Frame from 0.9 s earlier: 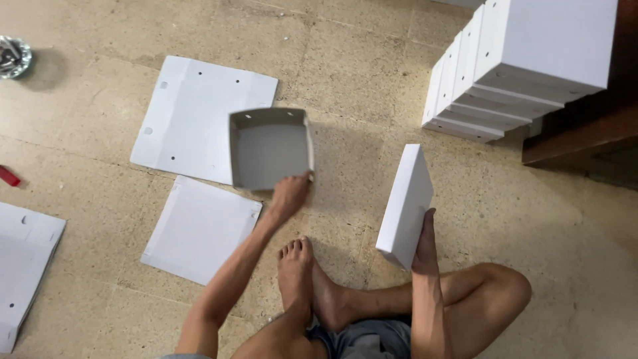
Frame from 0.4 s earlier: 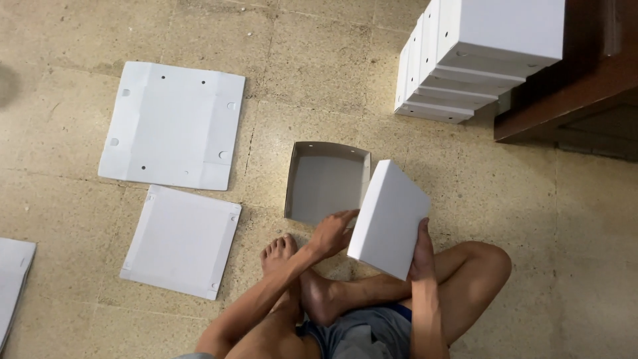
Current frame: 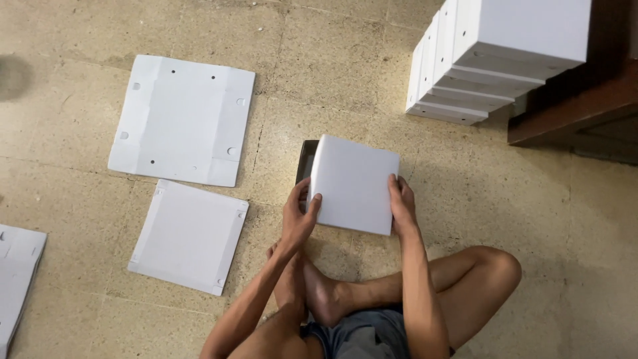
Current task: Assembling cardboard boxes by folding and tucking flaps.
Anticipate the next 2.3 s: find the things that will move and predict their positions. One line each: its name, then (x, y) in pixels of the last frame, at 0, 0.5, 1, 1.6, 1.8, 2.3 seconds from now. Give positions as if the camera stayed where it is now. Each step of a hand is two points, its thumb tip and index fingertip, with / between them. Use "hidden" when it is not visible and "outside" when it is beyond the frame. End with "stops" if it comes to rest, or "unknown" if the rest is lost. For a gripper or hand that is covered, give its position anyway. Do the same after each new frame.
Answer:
open cardboard box base with gray interior: (311, 168) (311, 168) (318, 177) (323, 179) (330, 174) (342, 174)
white folded box lid: (354, 185) (333, 175) (327, 175) (328, 179) (336, 178) (350, 178)
left hand: (320, 197)/(311, 181) (298, 192)/(286, 178) (299, 203)/(288, 198) (297, 207)/(287, 206) (296, 190)/(281, 189) (330, 206)/(319, 205)
right hand: (391, 174)/(392, 176) (368, 164)/(376, 157) (366, 190)/(367, 189) (361, 216)/(362, 214) (357, 222)/(358, 224) (391, 183)/(396, 183)

